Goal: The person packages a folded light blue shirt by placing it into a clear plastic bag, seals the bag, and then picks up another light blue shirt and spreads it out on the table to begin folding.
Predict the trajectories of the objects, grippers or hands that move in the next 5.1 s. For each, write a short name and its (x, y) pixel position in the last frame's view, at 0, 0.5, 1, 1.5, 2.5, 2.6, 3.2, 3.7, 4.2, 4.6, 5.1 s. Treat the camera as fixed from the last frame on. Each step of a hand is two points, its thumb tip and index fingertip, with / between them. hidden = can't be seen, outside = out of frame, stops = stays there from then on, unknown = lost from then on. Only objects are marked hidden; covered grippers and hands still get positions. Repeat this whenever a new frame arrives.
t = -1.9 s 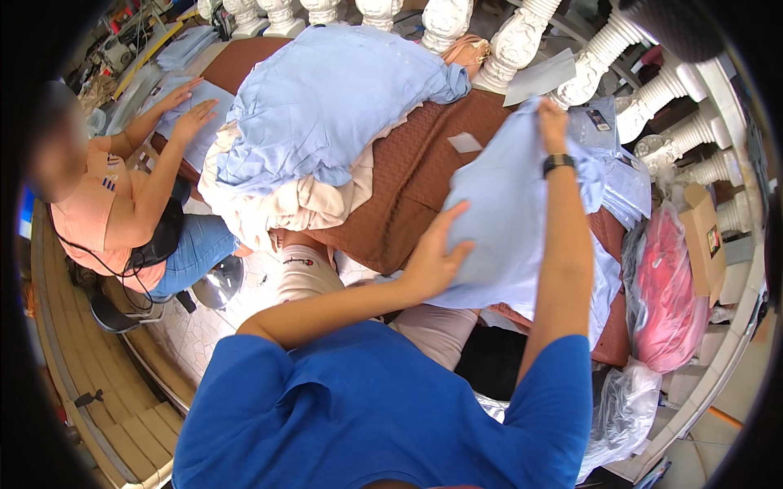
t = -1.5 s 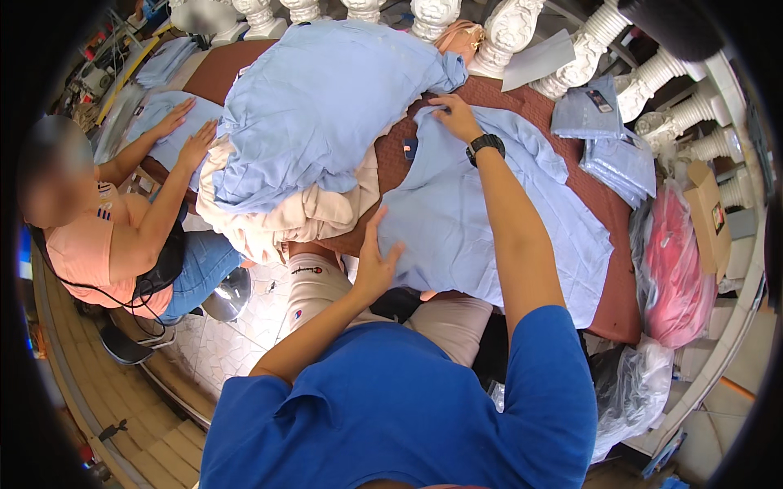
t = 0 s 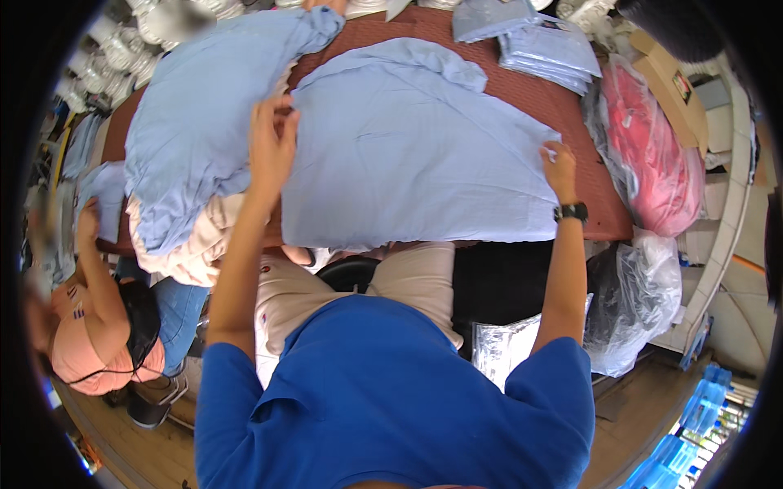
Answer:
light blue shirt: (410, 165) (418, 163) (420, 148) (428, 156) (417, 148) (422, 150) (414, 148) (421, 146) (425, 153) (429, 144) (429, 144)
left hand: (299, 112)/(293, 102) (317, 75)/(310, 67) (305, 62)/(296, 60) (415, 43)/(407, 37) (345, 31)/(333, 34) (346, 31)/(335, 31) (307, 65)/(302, 55) (287, 205)/(276, 204) (282, 226)/(282, 211) (337, 139)/(339, 117) (359, 111)/(353, 84)
right hand: (543, 149)/(547, 142) (544, 154)/(550, 153) (548, 81)/(560, 76) (519, 108)/(531, 99) (539, 82)/(545, 85) (542, 80)/(549, 82) (559, 153)/(565, 160) (553, 207)/(561, 219) (566, 212)/(576, 218) (524, 149)/(538, 132) (495, 126)/(514, 109)

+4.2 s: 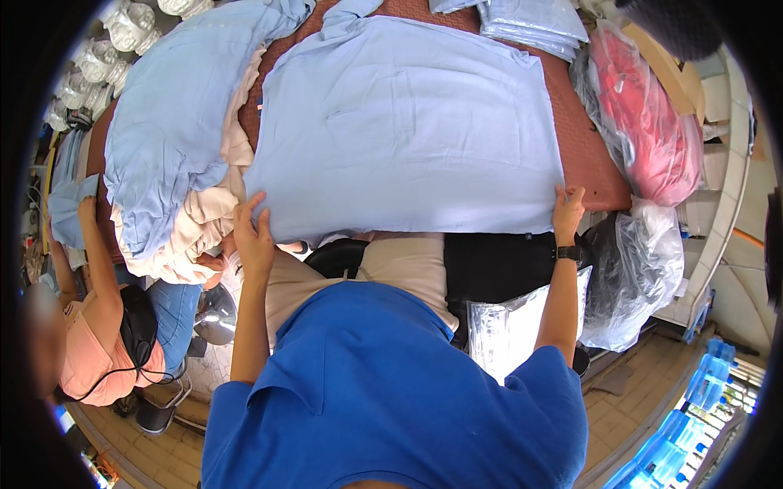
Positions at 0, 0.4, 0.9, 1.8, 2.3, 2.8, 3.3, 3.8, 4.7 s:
clear plastic bag with white insert: (511, 328) (511, 328) (511, 328) (511, 328) (511, 328) (511, 328) (514, 349) (517, 352) (513, 345)
left hand: (265, 212)/(264, 197) (314, 119)/(315, 96) (338, 90)/(330, 63) (364, 101)/(357, 73) (361, 99)/(355, 72) (395, 167)/(402, 151) (458, 299)/(475, 282) (465, 331)/(491, 295) (410, 215)/(419, 197)
right hand: (561, 185)/(572, 190) (514, 119)/(528, 101) (482, 97)/(502, 79) (484, 87)/(502, 69) (551, 172)/(569, 163) (525, 308)/(522, 290) (510, 302)/(512, 302) (532, 297)/(537, 297) (518, 307)/(517, 299)

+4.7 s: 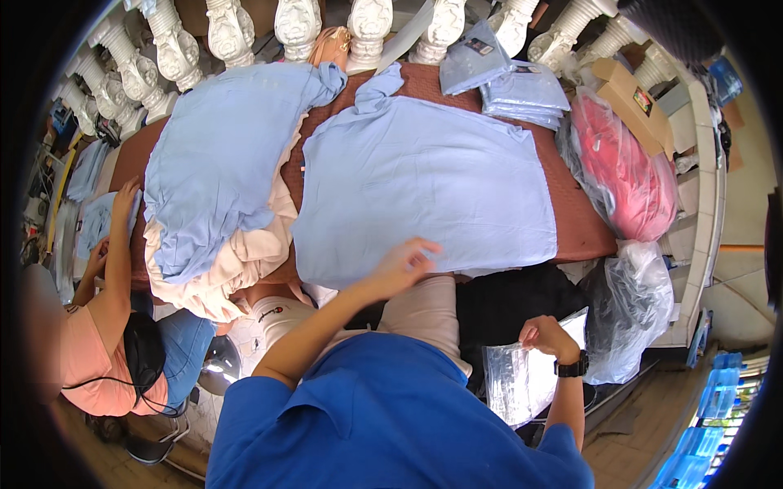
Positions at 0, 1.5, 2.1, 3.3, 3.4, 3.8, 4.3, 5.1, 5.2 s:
clear plastic bag with white insert: (526, 373) (528, 370) (487, 270) (382, 256) (382, 256) (378, 259) stops
left hand: (432, 269)/(438, 254) (426, 284)/(431, 275) (434, 254)/(428, 222) (338, 178)/(332, 180) (335, 178)/(330, 180) (343, 189)/(333, 189) (331, 184)/(325, 183) (318, 207)/(312, 206) (316, 207)/(311, 208)
right hand: (525, 346)/(523, 340) (522, 343)/(520, 340) (474, 192)/(477, 190) (351, 170)/(360, 174) (351, 170)/(361, 174) (360, 171)/(369, 174) stops

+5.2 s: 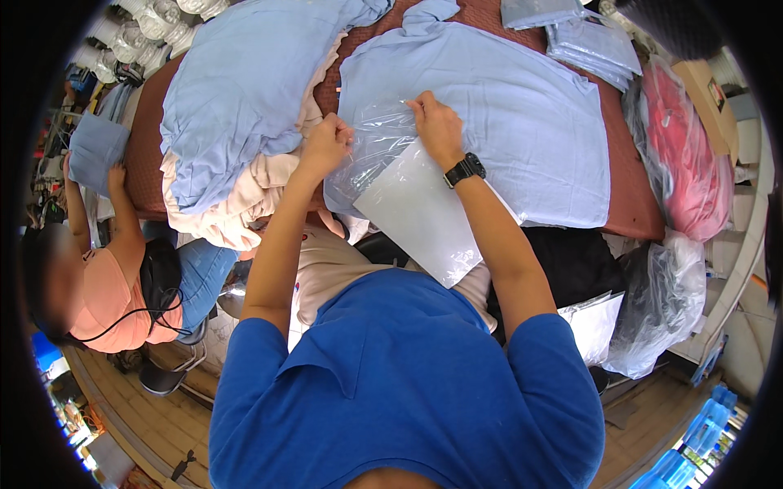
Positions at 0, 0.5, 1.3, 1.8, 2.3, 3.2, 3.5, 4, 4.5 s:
left hand: (354, 130)/(348, 131) (351, 143)/(342, 148) (336, 155)/(326, 159) (313, 107)/(304, 104) (348, 109)/(342, 114) (368, 104)/(363, 93) stops
right hand: (411, 101)/(422, 105) (416, 99)/(427, 105) (416, 104)/(425, 110) (414, 107)/(422, 110) (408, 107)/(416, 110) (404, 113)/(414, 114) (391, 105)/(409, 83) (374, 104)/(376, 102) (375, 104)/(375, 102)

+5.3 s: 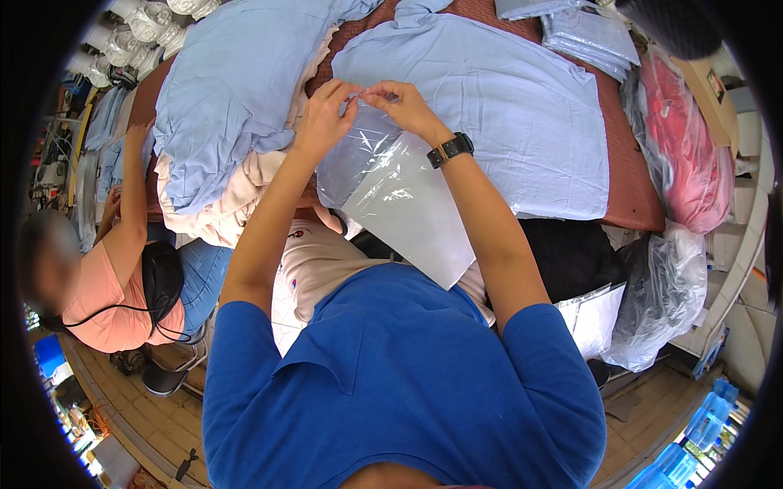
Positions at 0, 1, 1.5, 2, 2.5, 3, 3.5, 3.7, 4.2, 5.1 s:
left hand: (355, 97)/(360, 87) (356, 100)/(360, 88) (355, 99)/(358, 92) (354, 94)/(355, 84) (369, 98)/(369, 88) (371, 97)/(369, 89) (367, 96)/(367, 90) (367, 97)/(367, 90) stops

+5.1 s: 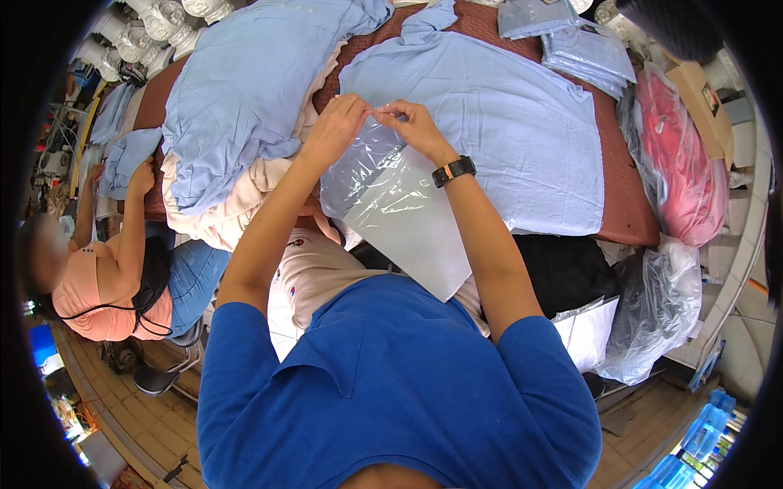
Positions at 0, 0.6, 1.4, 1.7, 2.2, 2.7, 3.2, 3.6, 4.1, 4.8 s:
left hand: (367, 114)/(366, 109) (368, 110)/(372, 103) (369, 109)/(369, 105) (372, 110)/(376, 103) (375, 115)/(377, 110) (377, 115)/(375, 111) (377, 101)/(379, 97) (380, 111)/(381, 107) (378, 103)/(376, 105) (377, 103)/(377, 99)

